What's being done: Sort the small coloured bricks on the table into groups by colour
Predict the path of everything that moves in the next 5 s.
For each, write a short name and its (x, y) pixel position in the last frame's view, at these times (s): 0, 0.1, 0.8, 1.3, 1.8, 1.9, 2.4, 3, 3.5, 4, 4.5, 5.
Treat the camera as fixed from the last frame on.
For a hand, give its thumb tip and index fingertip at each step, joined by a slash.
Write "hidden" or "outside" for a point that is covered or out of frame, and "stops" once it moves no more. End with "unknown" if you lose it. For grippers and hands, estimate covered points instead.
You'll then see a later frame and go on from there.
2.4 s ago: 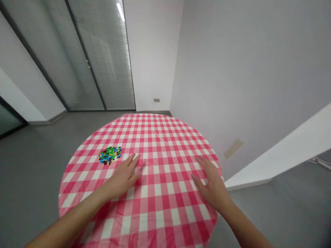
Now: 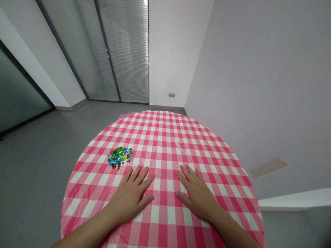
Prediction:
pile of small coloured bricks: (119, 157) (119, 157) (119, 157) (124, 156) (133, 157) (136, 159) (159, 172) (158, 174) (159, 176) (160, 173) (159, 173) (168, 171)

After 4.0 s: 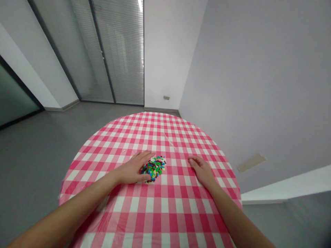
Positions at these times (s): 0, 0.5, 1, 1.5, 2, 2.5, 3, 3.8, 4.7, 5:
pile of small coloured bricks: (154, 168) (153, 169) (161, 167) (164, 171) (159, 172) stops
left hand: (152, 178)/(156, 155) (149, 183)/(148, 159) (165, 170)/(162, 153) (164, 164)/(163, 147) (150, 158)/(156, 154) (151, 163)/(156, 159) (152, 162)/(159, 157) (151, 163)/(158, 160) (157, 165)/(160, 165) (157, 164)/(159, 165)
right hand: (190, 159)/(188, 158) (182, 154)/(178, 154) (169, 148)/(167, 143) (169, 150)/(171, 142) (168, 155)/(169, 144) (163, 163)/(159, 149) (165, 162)/(160, 151) (163, 166)/(161, 167) (162, 165)/(160, 163) (161, 165)/(159, 164)

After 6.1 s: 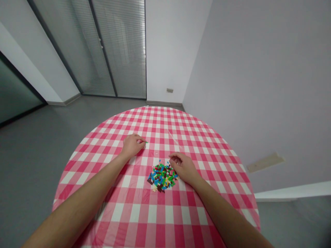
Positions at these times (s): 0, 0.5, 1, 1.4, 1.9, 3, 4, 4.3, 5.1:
small green brick: hidden hidden hidden hidden (163, 166) (142, 144) stops
left hand: (143, 142)/(145, 142) (143, 142)/(145, 142) (154, 160)/(160, 161) (159, 168)/(163, 169) (161, 170)/(164, 171) (141, 145)/(139, 146) (143, 146)/(144, 145) (156, 167)/(164, 166) (156, 174)/(161, 177)
right hand: (172, 161)/(169, 158) (171, 161)/(168, 160) (170, 167)/(165, 168) (177, 179)/(170, 182) (166, 169)/(162, 169) (171, 161)/(169, 161) (172, 163)/(170, 162) (167, 168)/(162, 166) (167, 184)/(162, 185)

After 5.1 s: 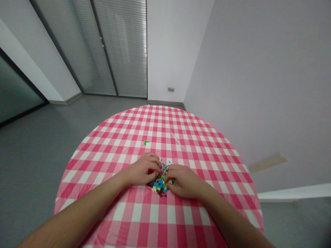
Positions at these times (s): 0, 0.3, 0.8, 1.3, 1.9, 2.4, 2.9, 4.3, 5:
small green brick: hidden hidden hidden (165, 169) (151, 149) (150, 149) (148, 145) stops
left hand: (158, 174)/(163, 176) (158, 176)/(165, 179) (161, 176)/(166, 177) (162, 170)/(166, 170) (150, 149)/(149, 150) (150, 151)/(150, 151) (150, 152)/(150, 151) (151, 151)/(150, 147) (153, 160)/(157, 159)
right hand: (169, 184)/(164, 185) (170, 183)/(163, 185) (171, 183)/(168, 185) (168, 174)/(167, 173) (173, 162)/(174, 162) (172, 162)/(171, 162) (173, 162)/(171, 163) (173, 162)/(171, 163) (178, 171)/(173, 172)

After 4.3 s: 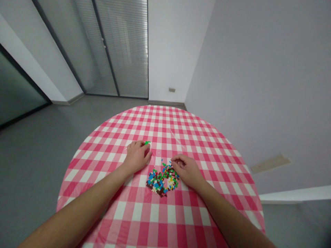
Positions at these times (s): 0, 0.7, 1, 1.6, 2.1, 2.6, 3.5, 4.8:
small green brick: hidden hidden hidden hidden (162, 170) (164, 170) (159, 161) (146, 146)
small green brick: hidden hidden hidden hidden (172, 170) (166, 169) (164, 165) (165, 165)
left hand: (151, 151)/(151, 147) (153, 160)/(157, 159) (152, 166)/(158, 169) (155, 170)/(160, 173) (161, 171)/(165, 171) (163, 172)/(166, 172) (157, 161)/(159, 162) (145, 146)/(147, 145)
right hand: (173, 162)/(171, 163) (179, 171)/(173, 172) (183, 172)/(175, 172) (173, 174)/(173, 175) (173, 174)/(173, 174) (165, 172)/(169, 171) (166, 168)/(169, 169) (169, 166)/(173, 168)

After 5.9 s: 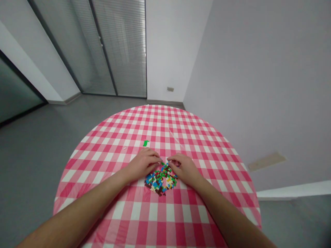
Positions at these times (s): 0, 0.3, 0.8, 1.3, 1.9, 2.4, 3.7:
small green brick: (163, 163) (163, 164) (148, 149) (144, 148) stops
left hand: (159, 164)/(164, 164) (161, 165)/(164, 164) (148, 150)/(148, 151) (143, 147)/(145, 147) (144, 146)/(143, 147) (142, 147)/(144, 147) (161, 170)/(166, 171)
right hand: (170, 163)/(167, 161) (171, 162)/(168, 160) (172, 161)/(168, 159) (172, 161)/(168, 159) (172, 162)/(168, 160) (178, 167)/(173, 168) (184, 175)/(177, 177)

